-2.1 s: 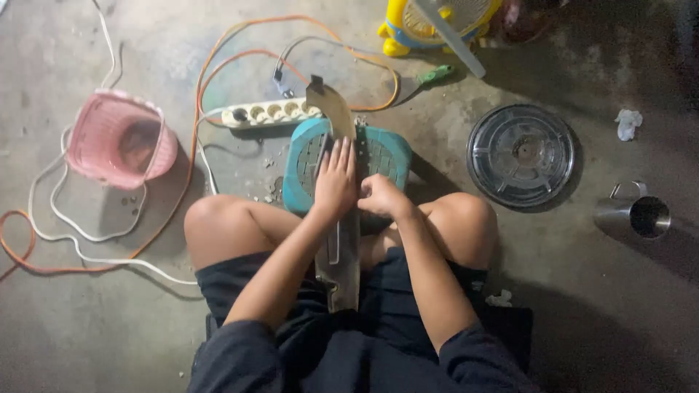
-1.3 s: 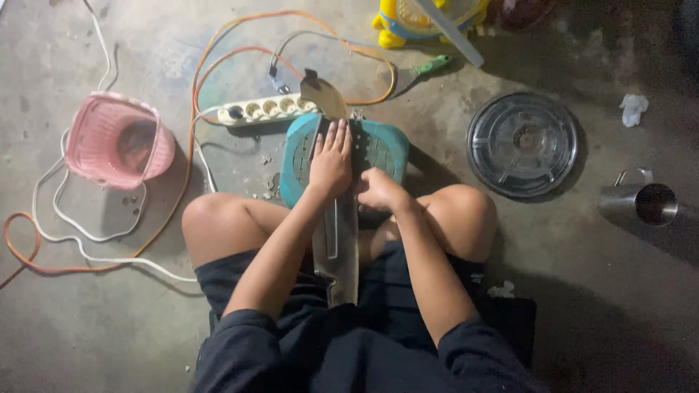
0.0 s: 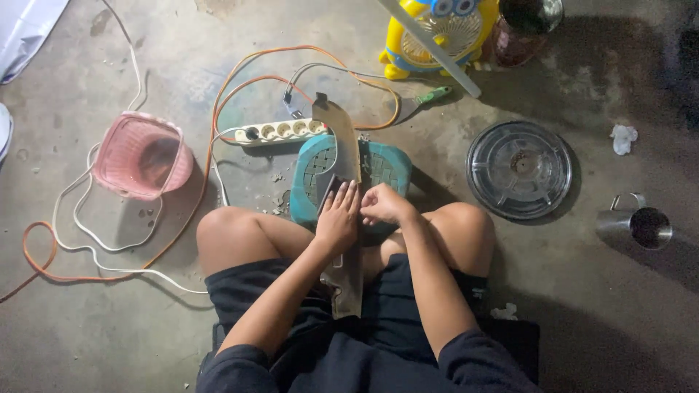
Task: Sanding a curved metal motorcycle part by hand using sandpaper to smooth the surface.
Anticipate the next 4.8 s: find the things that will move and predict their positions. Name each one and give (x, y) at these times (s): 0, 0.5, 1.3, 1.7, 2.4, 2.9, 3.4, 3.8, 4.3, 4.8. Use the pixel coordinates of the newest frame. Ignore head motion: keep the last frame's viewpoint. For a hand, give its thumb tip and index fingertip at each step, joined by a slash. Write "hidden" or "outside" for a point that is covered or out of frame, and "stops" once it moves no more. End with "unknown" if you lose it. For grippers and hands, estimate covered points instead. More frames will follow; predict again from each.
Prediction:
long curved metal chain guard: (346, 213) (344, 211) (346, 213) (344, 219) (343, 208) (342, 212) (345, 207) (348, 196) (348, 203) (344, 214)
dark sandpaper piece: (339, 193) (336, 191) (339, 186) (336, 169) (334, 183) (333, 177) (337, 183) (340, 176) stops
left hand: (353, 223)/(358, 188) (350, 223)/(356, 190) (354, 209)/(358, 177) (354, 191)/(354, 160) (349, 207)/(352, 175) (349, 198)/(351, 168) (358, 196)/(357, 178) (359, 197)/(358, 166) stops
right hand: (360, 212)/(363, 210) (358, 212)/(360, 211) (359, 210)/(361, 208) (356, 214)/(358, 211) (357, 211)/(359, 209) (358, 212)/(360, 210) (363, 209)/(364, 206) (366, 199)/(366, 192) (366, 204)/(366, 197) (364, 209)/(364, 202)

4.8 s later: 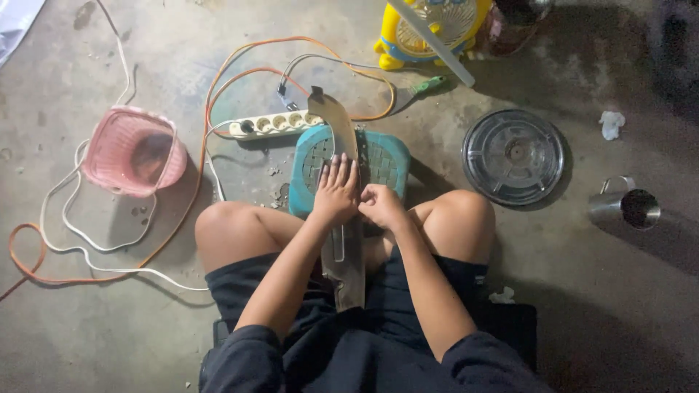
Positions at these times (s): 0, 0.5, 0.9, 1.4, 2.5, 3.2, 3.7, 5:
long curved metal chain guard: (343, 211) (344, 211) (344, 211) (341, 214) (340, 202) (340, 210) (340, 208) (348, 197)
dark sandpaper piece: (336, 174) (339, 159) (339, 159) (335, 163) (331, 138) (331, 154) (332, 148) (336, 142)
left hand: (355, 195)/(355, 163) (355, 179)/(355, 148) (357, 180)/(355, 148) (351, 184)/(350, 151) (351, 158)/(347, 126) (349, 176)/(349, 143) (349, 168)/(350, 135) (351, 160)/(353, 130)
right hand: (362, 205)/(363, 198) (363, 208)/(362, 202) (364, 207)/(361, 204) (362, 209)/(361, 204) (357, 207)/(358, 202) (358, 207)/(359, 203) (358, 208)/(359, 205) (469, 240)/(488, 242)

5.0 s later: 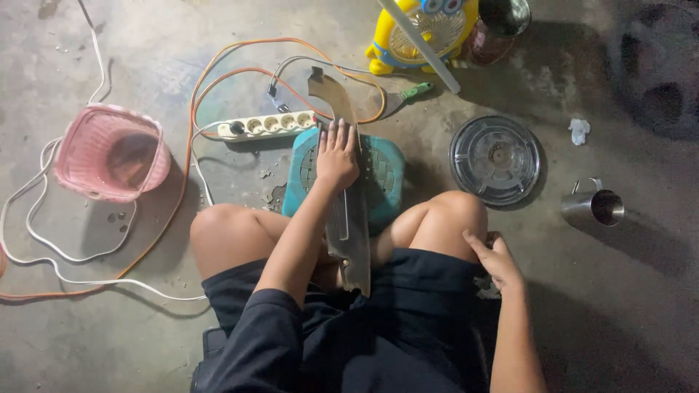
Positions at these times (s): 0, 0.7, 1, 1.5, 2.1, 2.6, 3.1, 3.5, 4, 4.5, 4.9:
long curved metal chain guard: (347, 193) (351, 180) (349, 183) (348, 191) (344, 209) (343, 207) (340, 206) (340, 203) (338, 207) (342, 206) (341, 202)
dark sandpaper piece: (335, 139) (342, 177) (341, 177) (339, 132) (336, 154) (338, 149) (336, 157) (339, 166) (341, 152) (342, 149) (341, 146)
left hand: (351, 156)/(352, 127) (359, 200)/(361, 168) (359, 197)/(360, 167) (356, 151)/(353, 122) (353, 173)/(353, 143) (352, 170)/(353, 141) (354, 179)/(353, 146) (357, 186)/(357, 156) (378, 166)/(348, 139) (376, 164)/(349, 137) (374, 162)/(350, 134)
right hand: (467, 232)/(482, 234) (376, 177)/(377, 173) (367, 185)/(364, 179) (364, 192)/(364, 185) (359, 207)/(364, 202) (367, 207)/(363, 204) (363, 205)/(360, 204) (364, 204)/(361, 204) (363, 206)/(361, 203) (361, 208)/(359, 201) (364, 206)/(361, 209)

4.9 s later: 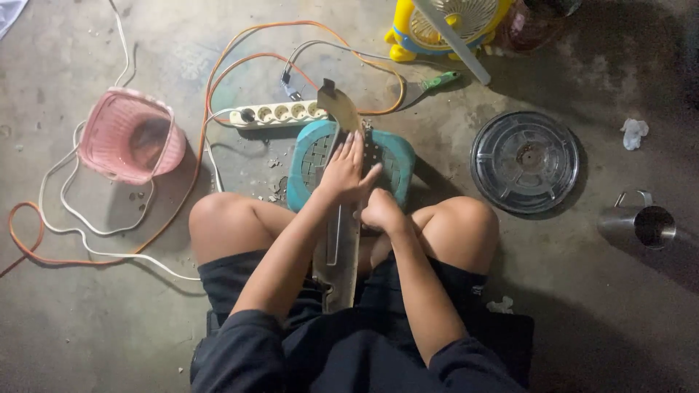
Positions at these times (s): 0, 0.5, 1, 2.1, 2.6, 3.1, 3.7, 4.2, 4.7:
dark sandpaper piece: (346, 147) (343, 146) (341, 131) (341, 143) (342, 130) (335, 126) (331, 117) (335, 122) (331, 111)
left hand: (380, 168)/(358, 134) (381, 171)/(356, 134) (381, 156)/(355, 120) (383, 171)/(355, 132) (382, 152)/(355, 118) (385, 141)/(347, 112) (372, 132)/(341, 105) (382, 138)/(348, 109) (373, 130)/(342, 102)
right hand: (366, 214)/(365, 216) (362, 215)/(365, 216) (362, 217)/(362, 214) (367, 218)/(362, 218) (366, 230)/(362, 220) (360, 227)/(357, 218) (362, 232)/(360, 216) (360, 221)/(359, 214) (365, 220)/(361, 217)

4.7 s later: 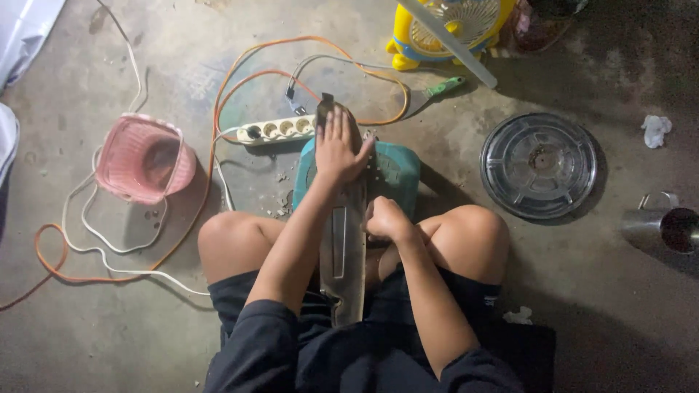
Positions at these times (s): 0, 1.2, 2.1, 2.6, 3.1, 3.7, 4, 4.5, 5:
dark sandpaper piece: (332, 122) (332, 130) (334, 126) (337, 132) (344, 159) (342, 182) (343, 165) (346, 150) (342, 184)
left hand: (374, 139)/(344, 112) (375, 145)/(343, 118) (382, 135)/(347, 112) (384, 151)/(350, 121) (386, 187)/(360, 149) (376, 205)/(362, 174) (377, 181)/(361, 154) (382, 164)/(361, 138) (379, 205)/(362, 178)
right hand: (371, 229)/(366, 227) (371, 228)/(367, 227) (368, 232)/(364, 228) (369, 230)/(367, 223) (372, 224)/(369, 212) (374, 220)/(363, 220) (369, 220)/(370, 219) (373, 219)/(369, 220) (378, 222)/(363, 223)

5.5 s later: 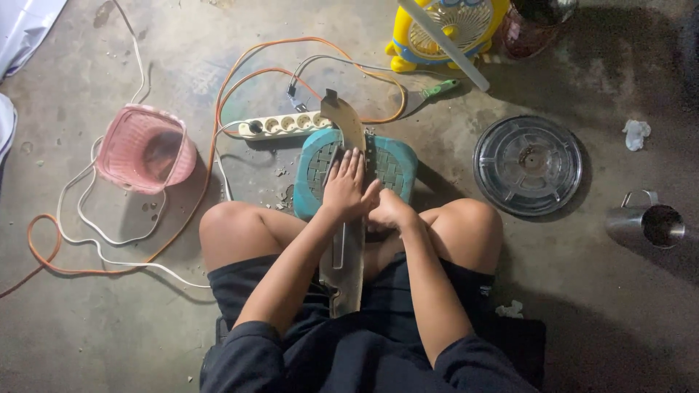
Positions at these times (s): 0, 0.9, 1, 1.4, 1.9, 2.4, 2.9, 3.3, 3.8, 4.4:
dark sandpaper piece: (345, 165) (343, 169) (342, 176) (344, 165) (343, 156) (344, 171) (348, 136) stops
left hand: (379, 184)/(360, 156) (379, 190)/(360, 163) (377, 196)/(359, 170) (378, 183)/(359, 156) (379, 174)/(359, 146) (375, 204)/(361, 166) (390, 158)/(361, 128) (385, 166)/(363, 133) (388, 161)/(362, 131) (390, 156)/(360, 127)
right hand: (370, 222)/(368, 215) (359, 218)/(370, 209) (370, 217)/(366, 217) (368, 220)/(369, 215) (368, 219)/(366, 218) (370, 224)/(363, 223) (369, 229)/(371, 227) stops

